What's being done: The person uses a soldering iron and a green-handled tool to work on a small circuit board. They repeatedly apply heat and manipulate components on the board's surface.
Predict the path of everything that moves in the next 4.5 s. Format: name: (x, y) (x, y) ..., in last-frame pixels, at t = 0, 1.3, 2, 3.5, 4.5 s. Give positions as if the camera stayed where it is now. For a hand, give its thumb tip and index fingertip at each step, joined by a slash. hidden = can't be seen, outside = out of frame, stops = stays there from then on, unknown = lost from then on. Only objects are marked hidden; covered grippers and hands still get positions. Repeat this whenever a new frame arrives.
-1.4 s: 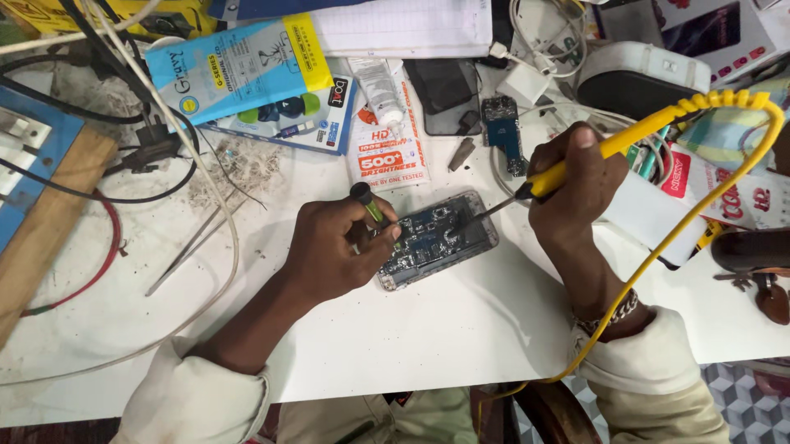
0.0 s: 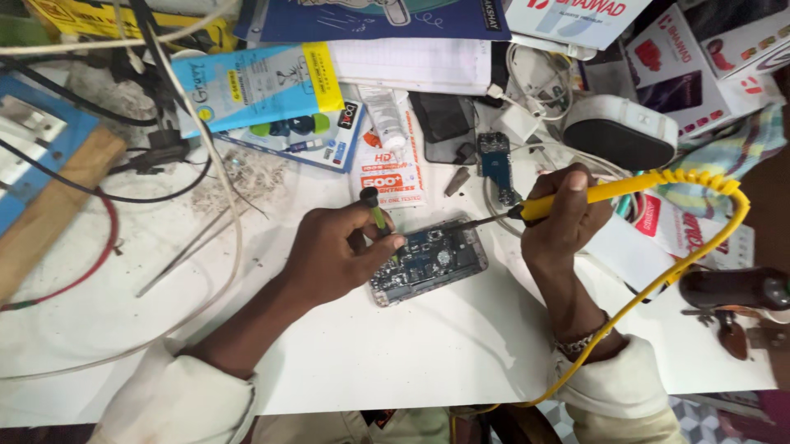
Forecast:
green and black screwdriver: (379, 220) (371, 223) (349, 225) (357, 228) (366, 239)
left hand: (398, 244)/(385, 237) (388, 242)/(376, 231) (377, 235)/(370, 231) (376, 236)/(365, 238) (387, 241)/(377, 241)

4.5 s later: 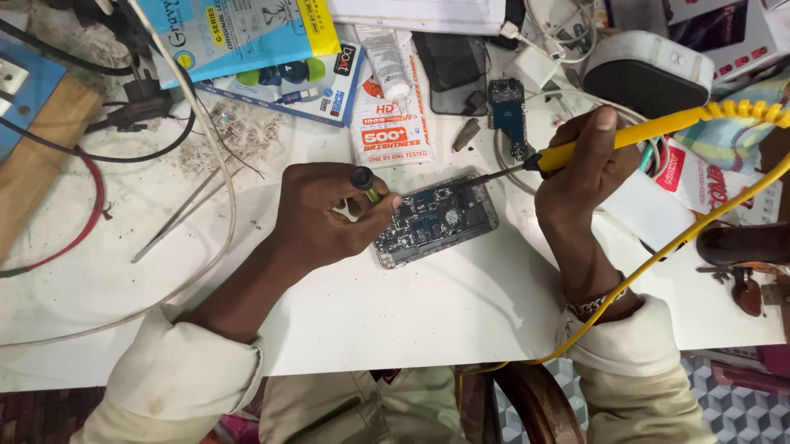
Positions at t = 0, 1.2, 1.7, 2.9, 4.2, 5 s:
yellow soldering iron: (588, 148) (591, 145) (592, 139) (597, 151) (597, 152) (612, 150)
green and black screwdriver: (373, 196) (354, 172) (359, 169) (350, 155) (359, 197) (367, 197)
left hand: (396, 199)/(385, 198) (378, 180)/(342, 207) (377, 172)/(366, 189) (365, 150)/(374, 130) (382, 198)/(377, 182) (384, 198)/(386, 174)
right hand: (614, 118)/(568, 144) (612, 109)/(564, 143) (616, 106)/(571, 136) (612, 118)/(565, 147) (615, 121)/(568, 148) (636, 121)/(580, 145)

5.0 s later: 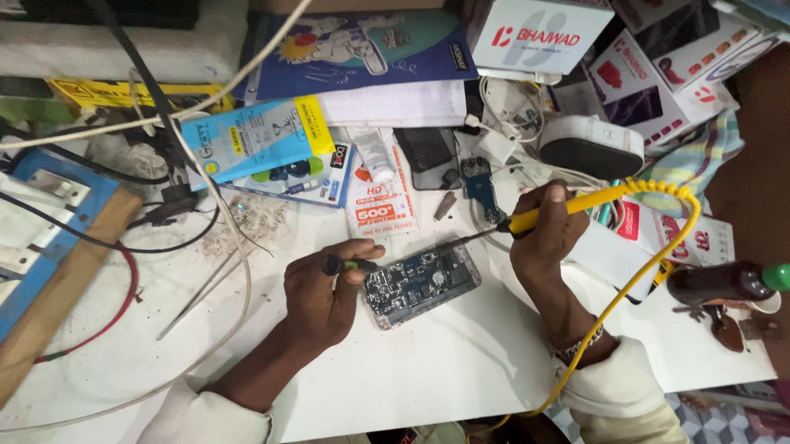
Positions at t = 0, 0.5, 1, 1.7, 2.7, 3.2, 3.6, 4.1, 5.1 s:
yellow soldering iron: (551, 211) (552, 208) (536, 209) (532, 211) (532, 213) stops
green and black screwdriver: (351, 265) (342, 261) (344, 244) (335, 236) (352, 240) (351, 236) (351, 237) (354, 238) (360, 244)
left hand: (364, 265)/(367, 245) (353, 255)/(358, 235) (355, 243)/(349, 211) (351, 240)/(311, 194) (358, 244)/(336, 201) (356, 247)/(330, 205) (363, 244)/(333, 210) (365, 244)/(337, 208) (375, 254)/(352, 212)
right hand: (561, 188)/(527, 209) (564, 185)/(530, 205) (542, 182)/(515, 204) (537, 186)/(511, 207) (538, 189)/(512, 213) (539, 189)/(513, 210) (537, 190)/(512, 211) stops

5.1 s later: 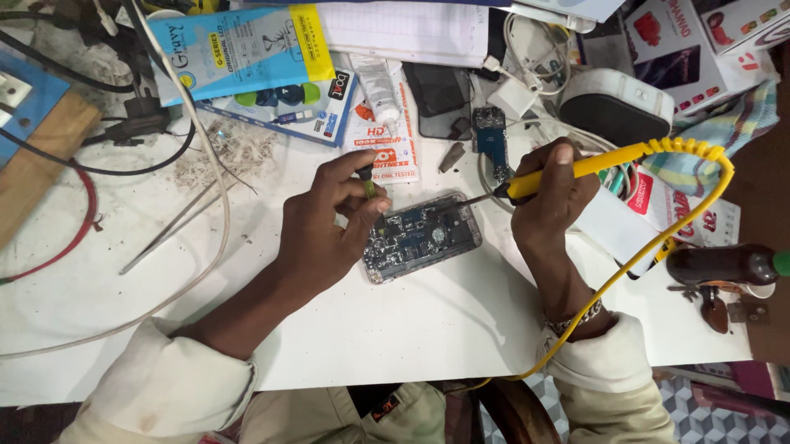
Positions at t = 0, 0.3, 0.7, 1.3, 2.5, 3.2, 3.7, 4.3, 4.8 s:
left hand: (385, 202)/(365, 152) (387, 203)/(369, 155) (387, 203)/(371, 154) (389, 204)/(373, 154) (390, 203)/(375, 155) (391, 205)/(377, 157) (392, 203)/(378, 155) (396, 206)/(387, 162) (387, 199)/(373, 155)

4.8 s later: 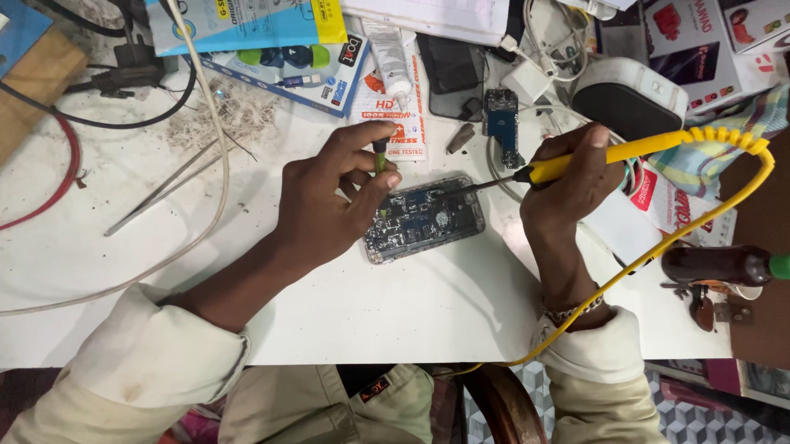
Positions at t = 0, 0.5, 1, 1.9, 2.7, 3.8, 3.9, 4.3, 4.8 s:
yellow soldering iron: (580, 160) (560, 163) (553, 161) (549, 160) (551, 152) (545, 155) stops
green and black screwdriver: (380, 166) (370, 152) (376, 161) stops
left hand: (395, 176)/(384, 127) (386, 161)/(364, 108) (390, 168)/(366, 118) (394, 169)/(371, 119) (396, 169)/(375, 118) (391, 165)/(369, 113) (389, 163)/(369, 114) (393, 169)/(377, 120) (393, 169)/(376, 122)
right hand: (604, 135)/(554, 157) (577, 137)/(536, 156) (570, 137)/(531, 157) (565, 135)/(526, 154) (569, 125)/(532, 148) (561, 125)/(517, 158) stops

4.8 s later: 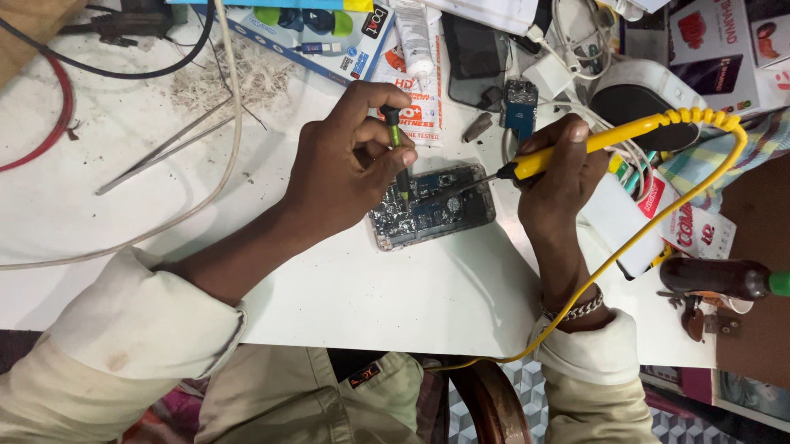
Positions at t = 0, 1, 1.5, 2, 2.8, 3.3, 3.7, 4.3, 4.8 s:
yellow soldering iron: (562, 153) (564, 154) (562, 154) (558, 155) (557, 155) (557, 156) (553, 156) stops
right hand: (586, 125)/(539, 151) (588, 129)/(539, 152) (579, 126)/(531, 153) (573, 130)/(527, 153) (575, 129)/(530, 152) (577, 130)/(530, 155) (574, 131)/(526, 157) (563, 136)/(518, 158) (560, 139)/(514, 157)

